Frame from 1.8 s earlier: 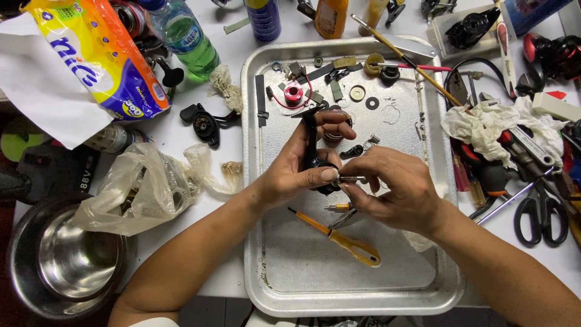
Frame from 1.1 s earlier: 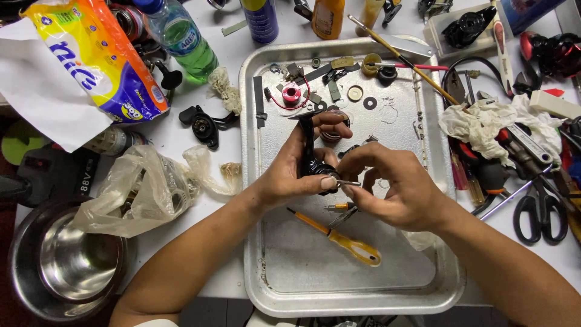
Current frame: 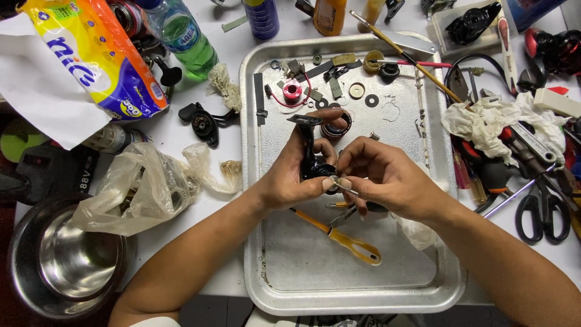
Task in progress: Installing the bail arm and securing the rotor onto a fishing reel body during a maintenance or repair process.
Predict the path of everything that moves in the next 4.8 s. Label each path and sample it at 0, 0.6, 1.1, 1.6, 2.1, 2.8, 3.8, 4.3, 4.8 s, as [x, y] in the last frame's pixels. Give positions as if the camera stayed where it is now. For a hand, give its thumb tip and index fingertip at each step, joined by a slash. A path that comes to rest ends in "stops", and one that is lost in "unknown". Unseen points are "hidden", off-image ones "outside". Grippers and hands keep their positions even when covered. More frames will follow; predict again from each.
black fishing reel body: [315, 167] [322, 161] [322, 159] [321, 157] [327, 166] stops
left hand: [334, 180]/[337, 106] [332, 183]/[320, 94] [330, 177]/[322, 97] [342, 174]/[330, 106] [350, 180]/[340, 114] [351, 182]/[343, 111] [353, 182]/[353, 131] [354, 184]/[352, 132] [352, 183]/[350, 122]
right hand: [343, 184]/[339, 174] [345, 178]/[343, 163] [347, 174]/[346, 161] [360, 164]/[355, 139] [356, 167]/[358, 163] [354, 170]/[359, 168] [354, 175]/[363, 173] stops

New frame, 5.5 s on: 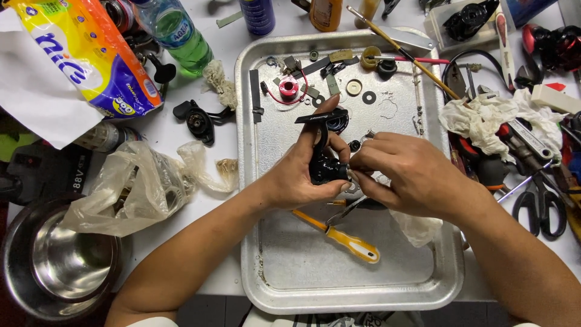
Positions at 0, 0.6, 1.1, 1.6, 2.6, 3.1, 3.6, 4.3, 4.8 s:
left hand: [350, 183]/[347, 123] [351, 183]/[351, 137] [352, 185]/[350, 140] [353, 185]/[351, 142] [355, 187]/[353, 143] [354, 183]/[349, 135] [354, 183]/[352, 139] stops
right hand: [351, 174]/[360, 174] [353, 177]/[369, 177] [354, 180]/[364, 174] [351, 179]/[363, 178] [352, 183]/[369, 181] [354, 183]/[362, 170] stops

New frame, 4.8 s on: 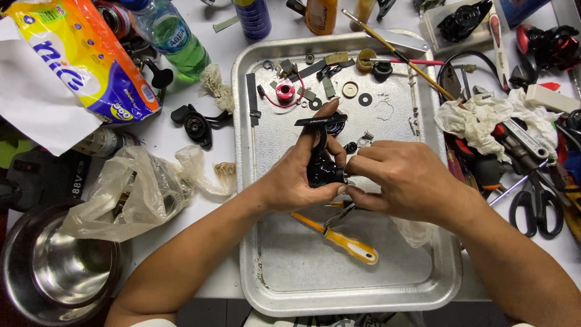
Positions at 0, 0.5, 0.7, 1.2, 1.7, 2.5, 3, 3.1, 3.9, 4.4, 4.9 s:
black fishing reel body: [321, 170] [321, 168] [322, 169] [322, 169] [321, 170] [322, 170] [320, 170] [320, 170] [321, 156] stops
left hand: [351, 184]/[348, 142] [348, 182]/[344, 142] [350, 184]/[347, 142] [347, 182]/[346, 118] [348, 184]/[348, 138] [345, 184]/[345, 117] [349, 184]/[345, 144] [349, 185]/[346, 141] [329, 172]/[317, 89] [327, 182]/[317, 91] [325, 183]/[320, 97]
right hand: [346, 185]/[357, 176] [344, 183]/[352, 170] [348, 183]/[357, 176] [346, 185]/[355, 174] [345, 185]/[355, 172] [346, 186]/[359, 178] [343, 185]/[354, 178] [345, 185]/[353, 174] [350, 162]/[342, 175] [341, 169]/[338, 179] [339, 172]/[340, 183]

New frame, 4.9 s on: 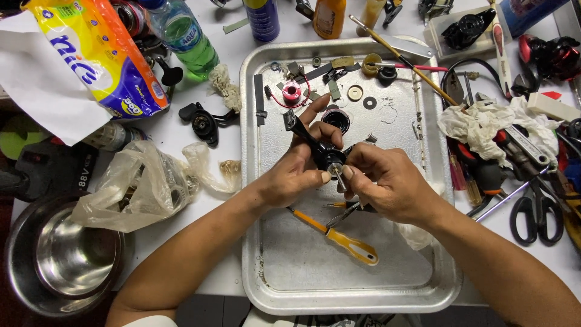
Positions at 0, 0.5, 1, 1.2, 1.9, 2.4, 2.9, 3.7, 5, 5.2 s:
black fishing reel body: [325, 157] [327, 150] [316, 148] [311, 144] [300, 155] [307, 160] [312, 161] [313, 170] [317, 177] [314, 175]
flat metal retaining ring plate: hidden [351, 190] [351, 190] [351, 190] [351, 190] [352, 187] [351, 190] [351, 190] [345, 150] [342, 149]
left hand: [329, 180]/[328, 97] [327, 165]/[329, 99] [309, 146]/[319, 98] [303, 137]/[313, 99] [286, 112]/[328, 110] [299, 116]/[333, 115] [308, 120]/[338, 117] [315, 131]/[337, 125] [336, 151]/[336, 150] [332, 150]/[332, 151]
right hand: [344, 170]/[344, 181] [354, 154]/[351, 168] [377, 165]/[382, 155] [390, 194]/[398, 166] [397, 212]/[415, 196] [363, 194]/[358, 184] [362, 191]/[353, 179] [363, 196]/[350, 181] [341, 167]/[351, 142] [342, 161]/[351, 140]

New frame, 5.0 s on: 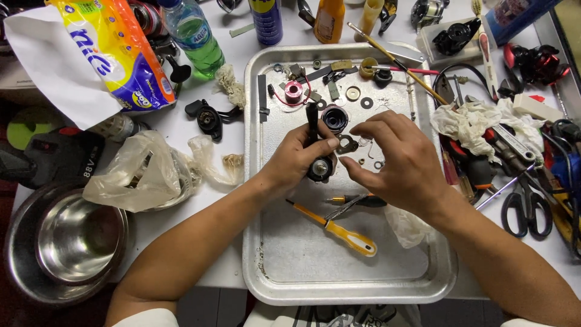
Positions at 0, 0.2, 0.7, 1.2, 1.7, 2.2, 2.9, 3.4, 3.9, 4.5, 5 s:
black fishing reel body: [319, 165] [316, 163] [318, 164] [323, 176] [323, 181] [321, 186] [323, 185] [323, 185] [321, 182] [313, 175] [321, 165]
flat metal retaining ring plate: [345, 143] [343, 141] [349, 141] [355, 171] [352, 184] [330, 194] [326, 191] [327, 191] [320, 188] [304, 177] [321, 172]
left hand: [337, 140]/[337, 140] [333, 139]/[334, 140] [337, 141]/[336, 144] [338, 135]/[350, 151] [339, 140]/[352, 154] [341, 142]/[348, 168] [334, 138]/[342, 171] [333, 138]/[343, 170] [320, 134]/[357, 162] [304, 120]/[360, 146] [309, 121]/[347, 146]
right hand: [342, 154]/[352, 129] [343, 149]/[352, 128] [350, 145]/[353, 128] [360, 180]/[357, 157] [357, 195]/[351, 170] [338, 203]/[325, 183] [335, 197]/[326, 177] [336, 196]/[326, 179] [337, 201]/[331, 174] [344, 199]/[345, 160] [330, 199]/[339, 154]

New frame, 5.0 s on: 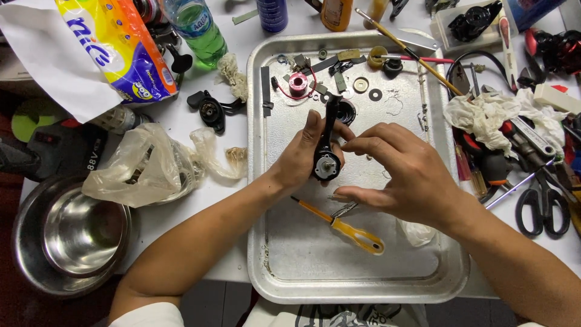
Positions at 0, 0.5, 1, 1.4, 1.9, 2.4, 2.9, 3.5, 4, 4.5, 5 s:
black fishing reel body: [326, 160] [336, 154] [340, 150] stops
flat metal retaining ring plate: [326, 167] [342, 160] [354, 159] [355, 162] [355, 165] [356, 170] [361, 163] [360, 161] [360, 163] [359, 160] [357, 156]
left hand: [313, 114]/[353, 140] [326, 129]/[352, 124] [340, 166]/[358, 105] [344, 165]/[359, 106] [344, 166]/[355, 143] [345, 173]/[358, 149] [346, 164]/[357, 141] [348, 164]/[357, 141] [347, 167]/[356, 141] [343, 162]/[358, 133] [340, 159]/[355, 125]
right hand: [335, 197]/[345, 149] [335, 179]/[343, 139] [350, 183]/[352, 137] [356, 178]/[353, 139] [355, 179]/[354, 146] [365, 178]/[354, 153] [363, 178]/[360, 144] [359, 178]/[358, 143] [360, 179]/[358, 148] [361, 177]/[357, 146] [356, 182]/[350, 135]

